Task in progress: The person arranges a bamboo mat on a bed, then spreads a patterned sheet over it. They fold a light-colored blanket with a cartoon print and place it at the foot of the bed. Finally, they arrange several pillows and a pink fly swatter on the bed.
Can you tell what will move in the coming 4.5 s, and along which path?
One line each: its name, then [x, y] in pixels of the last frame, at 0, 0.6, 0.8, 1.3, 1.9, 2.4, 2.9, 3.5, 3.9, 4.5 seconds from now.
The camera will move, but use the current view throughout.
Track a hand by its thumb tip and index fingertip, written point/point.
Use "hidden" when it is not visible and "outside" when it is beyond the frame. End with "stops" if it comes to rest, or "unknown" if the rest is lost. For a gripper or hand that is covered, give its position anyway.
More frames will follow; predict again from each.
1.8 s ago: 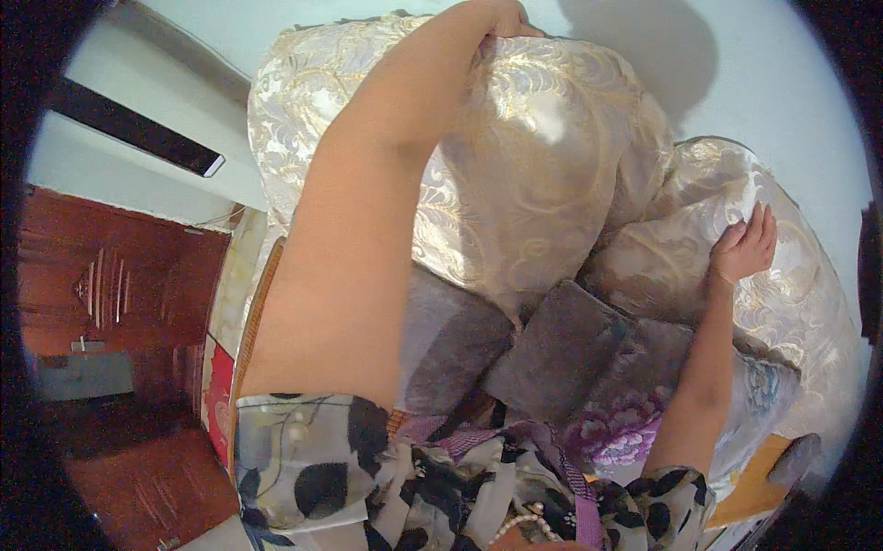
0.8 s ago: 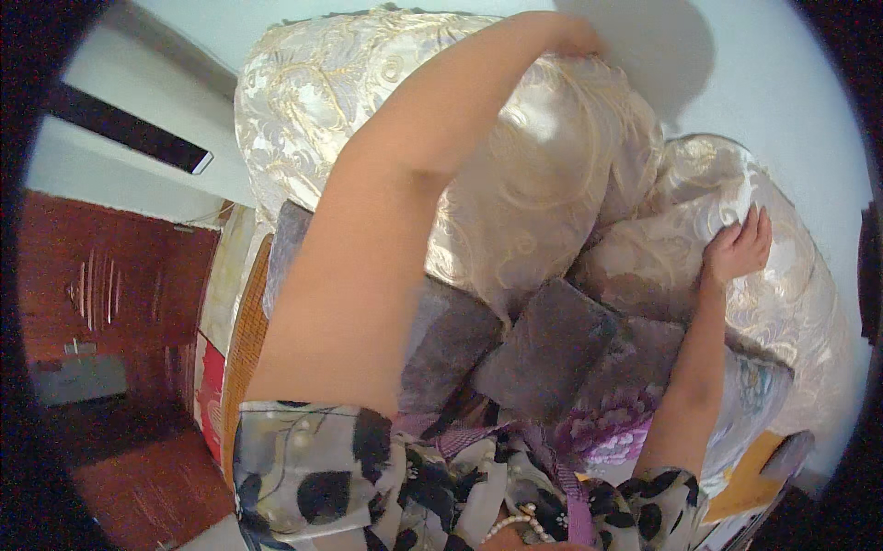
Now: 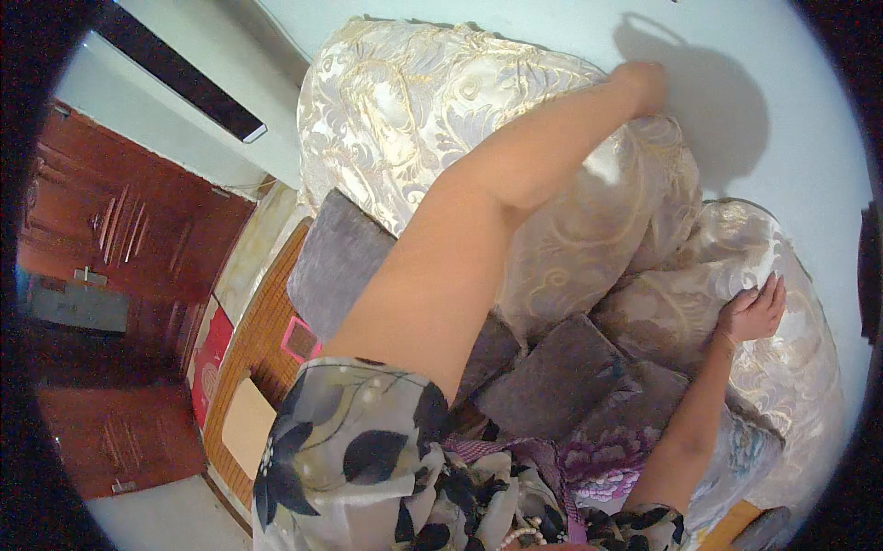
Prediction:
cream and gold brocade cover: [483, 138] [497, 167] [480, 165] [527, 195] [517, 201] [520, 185] [520, 185] [554, 228] [541, 227] [533, 195]
long cream and gold brocade cover: [759, 351] [737, 332] [727, 322] [733, 332] [735, 345] [730, 341] [734, 340] [733, 337] [730, 322] [734, 325]
left hand: [646, 106]/[645, 97] [677, 119]/[676, 118] [677, 99]/[686, 99] [447, 230]/[416, 229] [589, 326]/[591, 284] [629, 285]/[624, 276] [641, 262]/[646, 258] [683, 145]/[677, 128] [669, 118]/[666, 113] [646, 97]/[628, 87]
right hand: [757, 283]/[772, 269] [782, 263]/[789, 262] [777, 232]/[784, 235] [779, 235]/[786, 240] [779, 242]/[786, 246] [764, 240]/[776, 237] [775, 237]/[784, 235] [771, 241]/[786, 236] [766, 229]/[781, 225] [769, 234]/[783, 226]

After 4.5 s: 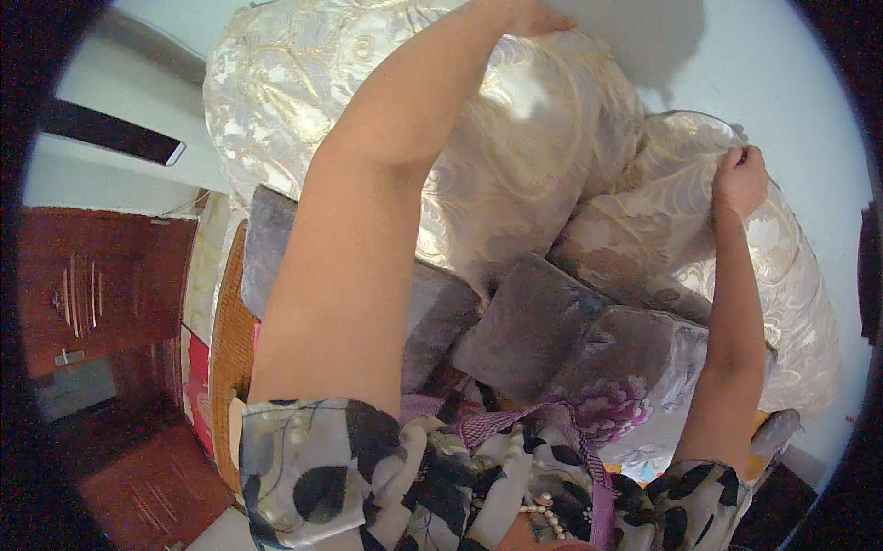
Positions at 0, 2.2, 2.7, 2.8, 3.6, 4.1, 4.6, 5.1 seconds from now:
gray plush pillow with embroidered satin side: [430, 314] [430, 314] [341, 292] [357, 282] [298, 318] [283, 287] [314, 270] [319, 264]
cream and gold brocade cover: [462, 145] [448, 183] stops
long cream and gold brocade cover: [704, 248] hidden hidden [704, 246] [707, 236] [712, 226] [707, 216] [716, 217]
left hand: [573, 23]/[552, 16] [496, 294]/[495, 291] [308, 345]/[326, 345] [327, 335]/[350, 340] [313, 250]/[314, 250] [349, 248]/[333, 242] [394, 209]/[331, 209] [407, 198]/[343, 199]

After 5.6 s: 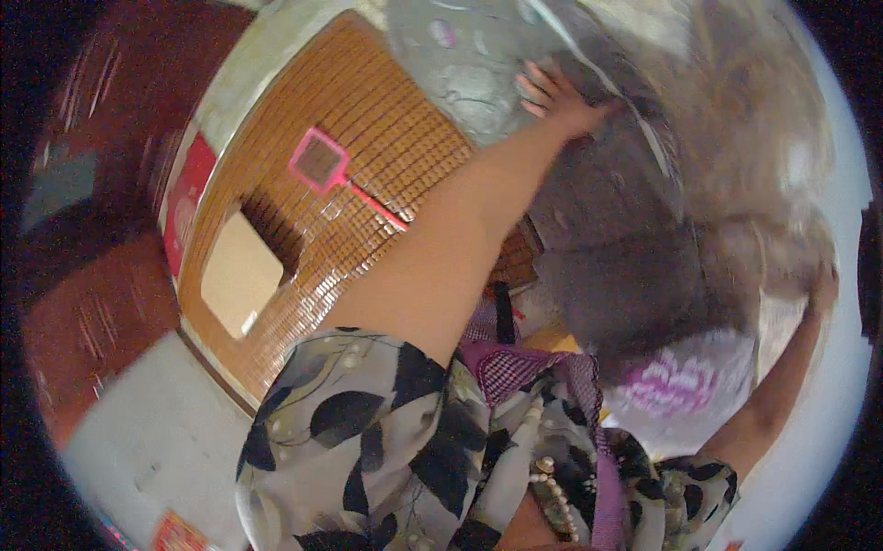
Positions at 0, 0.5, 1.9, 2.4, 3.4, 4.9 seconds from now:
gray plush pillow with embroidered satin side: [545, 110] [495, 108] [468, 78] stops
pink fly swatter: [375, 205] [375, 205] [390, 256] [377, 288] [766, 408] [828, 291]
left hand: [606, 102]/[528, 59] [558, 69]/[507, 42] [417, 261]/[408, 246] [414, 362]/[414, 354] [481, 356]/[484, 343] [696, 301]/[719, 283]
right hand: [816, 254]/[823, 255] [673, 276]/[689, 256] [558, 257]/[560, 252] [460, 314]/[470, 307] [691, 459]/[692, 455] [818, 328]/[820, 325]

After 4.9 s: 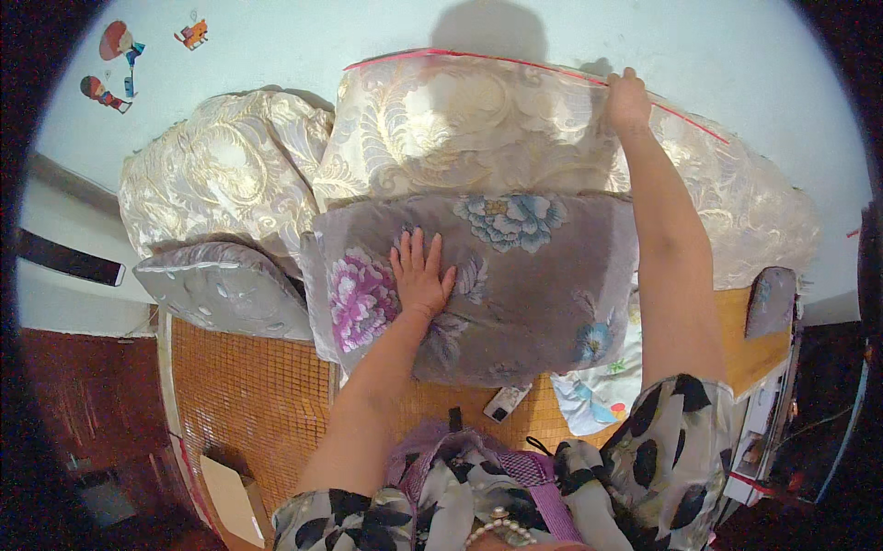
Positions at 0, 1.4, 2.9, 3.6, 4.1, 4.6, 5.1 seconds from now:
pink fly swatter: [531, 65] [469, 111] stops
long golden bamboo mat: [538, 413] [538, 413] [540, 414] [531, 420] [545, 427] [570, 277] [570, 277]
left hand: [450, 266]/[436, 234] [460, 360]/[463, 320] [383, 440]/[365, 433] [375, 423]/[373, 422] [381, 418]/[374, 417] [485, 394]/[474, 364] [497, 411]/[485, 388]
right hand: [619, 90]/[620, 85] [480, 270]/[487, 232] [553, 453]/[549, 452] [559, 446]/[558, 437] [534, 452]/[533, 453] [504, 500]/[505, 497] [557, 536]/[564, 533]

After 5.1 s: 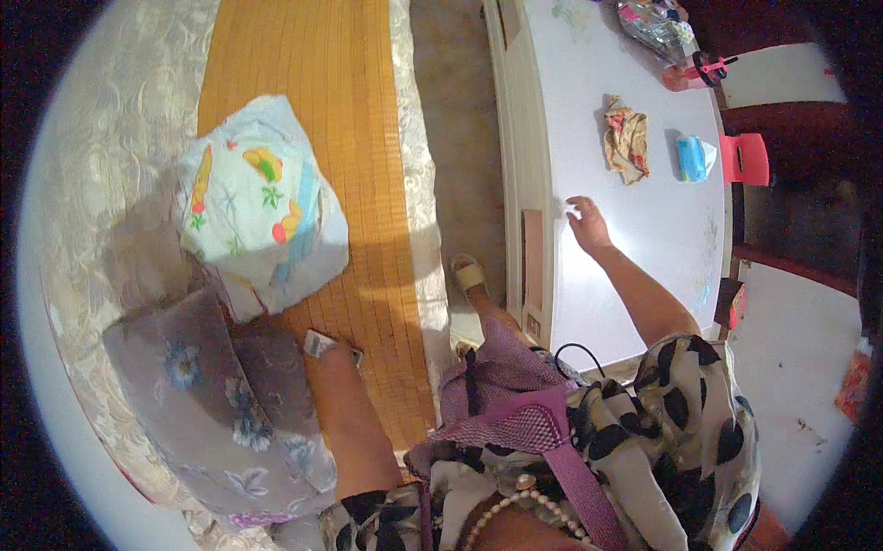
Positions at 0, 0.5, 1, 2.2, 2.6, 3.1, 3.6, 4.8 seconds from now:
white smartphone: [331, 349] [366, 338] [325, 159] [282, 77] stops
beige patterned rag: [625, 139] [622, 146] [628, 161] [583, 89] outside outside outside outside
left hand: [354, 331]/[335, 339] [386, 349]/[365, 340] [335, 184]/[303, 161] [383, 156]/[375, 155] outside outside outside outside
right hand: [576, 218]/[576, 203] [605, 175]/[626, 166] [603, 204]/[621, 188] [538, 109]/[544, 107] outside outside outside outside

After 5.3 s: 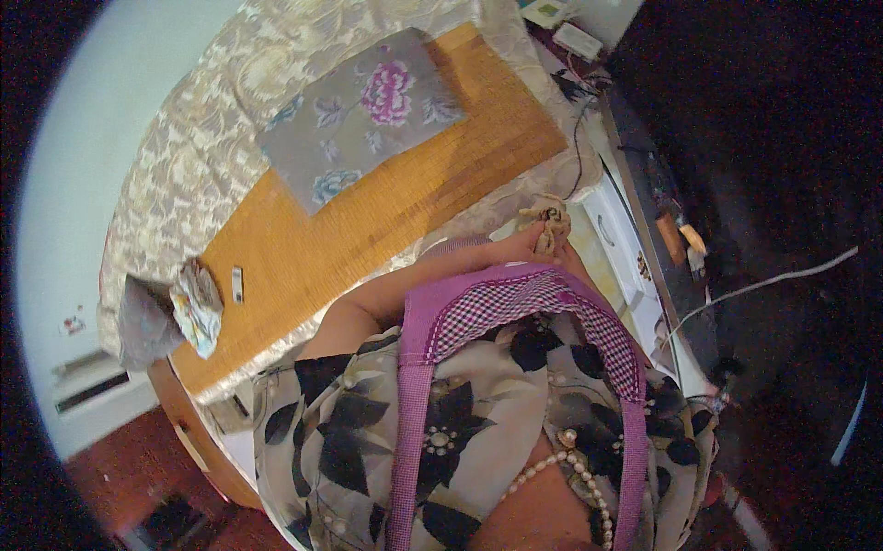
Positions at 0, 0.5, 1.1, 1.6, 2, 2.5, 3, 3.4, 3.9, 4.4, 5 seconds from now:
white smartphone: [237, 285] [237, 285] [237, 285] [237, 285] [237, 285] [237, 285] [237, 285] [244, 271] [261, 232] [274, 166] [353, 143]
beige patterned rag: [548, 225] [515, 216] [509, 183] [450, 174] [498, 164] [389, 195] [357, 55] [390, 73] [416, 185] [435, 212] [595, 200]
left hand: [553, 263]/[557, 228] [522, 247]/[516, 212] [514, 215]/[505, 195] [473, 169]/[470, 155] [491, 175]/[500, 157] [389, 196]/[391, 184] [293, 261]/[289, 259] [260, 282]/[240, 281] [295, 241]/[276, 257] [317, 205]/[304, 198] [560, 200]/[556, 195]
right hand: [546, 240]/[535, 240] [517, 226]/[511, 232] [491, 204]/[490, 203] [486, 171]/[488, 158] [529, 193]/[520, 177] [418, 217]/[399, 189] [376, 69]/[365, 53] [406, 93]/[399, 82] [429, 180]/[427, 174] [482, 208]/[478, 202] [601, 216]/[595, 205]

